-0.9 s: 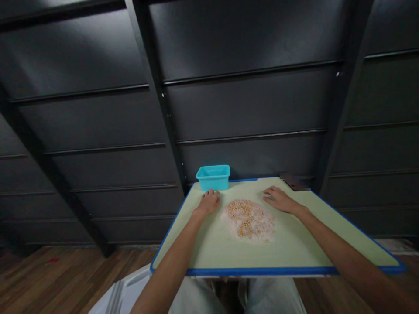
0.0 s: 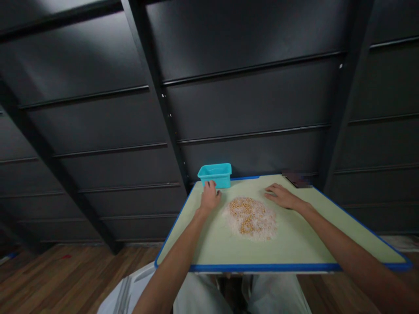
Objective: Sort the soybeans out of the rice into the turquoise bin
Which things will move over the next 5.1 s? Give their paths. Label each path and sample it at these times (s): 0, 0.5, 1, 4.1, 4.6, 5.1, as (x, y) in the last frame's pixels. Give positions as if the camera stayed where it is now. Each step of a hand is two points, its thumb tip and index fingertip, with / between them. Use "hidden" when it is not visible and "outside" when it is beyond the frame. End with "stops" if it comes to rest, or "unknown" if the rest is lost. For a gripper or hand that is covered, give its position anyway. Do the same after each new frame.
turquoise plastic bin: (215, 175) (215, 175) (218, 174) (216, 162) (225, 163) (220, 173)
left hand: (221, 191)/(217, 184) (216, 191)/(216, 173) (224, 193)/(219, 186) (204, 178)/(199, 177) (210, 176)/(198, 173) (202, 172)/(200, 172)

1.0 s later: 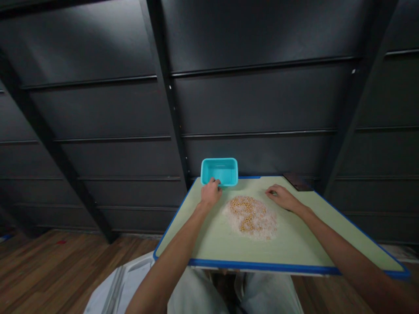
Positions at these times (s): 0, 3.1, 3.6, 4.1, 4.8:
turquoise plastic bin: (219, 172) (219, 159) (228, 160) (222, 170) (223, 166)
left hand: (224, 190)/(219, 184) (205, 175)/(200, 172) (211, 173)/(200, 169) (204, 168)/(201, 168) (204, 170)/(204, 172)

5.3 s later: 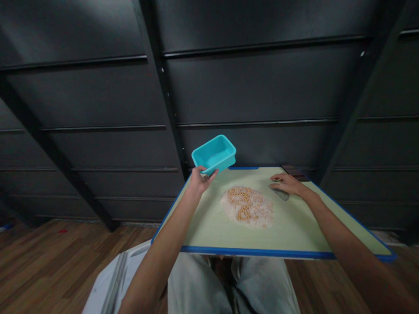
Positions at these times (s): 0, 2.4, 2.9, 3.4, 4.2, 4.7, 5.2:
turquoise plastic bin: (214, 154) hidden (246, 282) (247, 281) (246, 284) (247, 288) (248, 288)
clear plastic protractor: (281, 192) (261, 181) (260, 180) (259, 180) (231, 186) (241, 200) (238, 205)
right hand: (270, 186)/(270, 183) (259, 183)/(258, 185) (259, 183)/(257, 185) (258, 183)/(257, 186) (232, 187)/(234, 192) (240, 201)/(231, 202) (239, 205)/(235, 209)

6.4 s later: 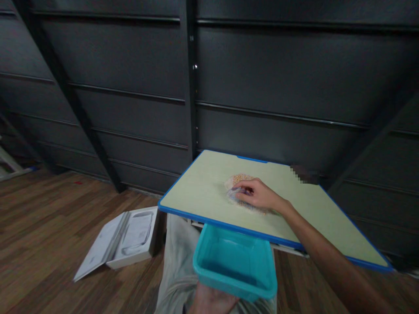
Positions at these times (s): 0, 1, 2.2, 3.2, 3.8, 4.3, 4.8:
clear plastic protractor: (238, 194) (238, 188) (234, 197) (234, 209) (232, 218) (234, 205) (236, 193)
left hand: (224, 260)/(233, 244) (224, 259)/(231, 242) (228, 255)/(236, 241) (228, 254)/(235, 237) (227, 249)/(236, 234) stops
right hand: (235, 196)/(231, 195) (240, 190)/(232, 189) (233, 199)/(229, 197) (230, 214)/(227, 207) (230, 222)/(225, 215) (230, 208)/(225, 204) (238, 197)/(232, 196)

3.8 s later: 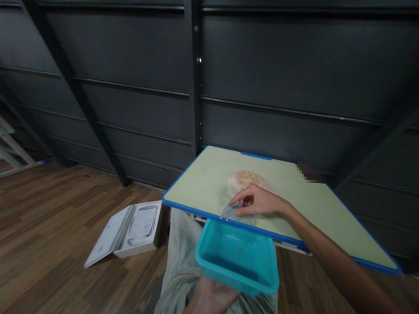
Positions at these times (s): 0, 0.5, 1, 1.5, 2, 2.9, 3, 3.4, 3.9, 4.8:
clear plastic protractor: (236, 214) (237, 201) (240, 189) (244, 183) (246, 181) (244, 183) (244, 185) (238, 189) (237, 193) (237, 196)
left hand: (230, 244)/(239, 229) (228, 247)/(237, 234) (227, 245)/(237, 232) (226, 248)/(236, 235) (229, 254)/(235, 240) (223, 250)/(233, 237) (223, 250)/(232, 238) (226, 248)/(236, 234) (229, 249)/(237, 237) (225, 247)/(235, 236)
right hand: (233, 218)/(228, 211) (234, 204)/(229, 200) (241, 193)/(236, 192) (244, 187)/(237, 184) (247, 185)/(239, 180) (243, 185)/(236, 181) (242, 186)/(236, 183) (238, 190)/(233, 188) (236, 195)/(231, 193) (234, 197)/(229, 194)

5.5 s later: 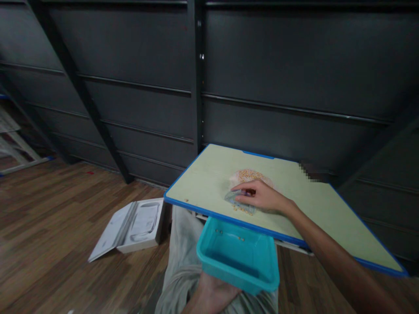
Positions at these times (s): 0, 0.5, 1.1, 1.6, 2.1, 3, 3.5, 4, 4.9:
clear plastic protractor: (238, 199) (237, 203) (237, 206) (236, 212) (237, 204) (238, 196) (242, 203) (244, 209) (242, 207)
right hand: (234, 200)/(228, 196) (233, 204)/(228, 198) (232, 209)/(227, 203) (231, 215)/(226, 208) (232, 206)/(228, 201) (234, 199)/(231, 195) (238, 205)/(236, 202) (239, 214)/(240, 209) (237, 212)/(242, 206)

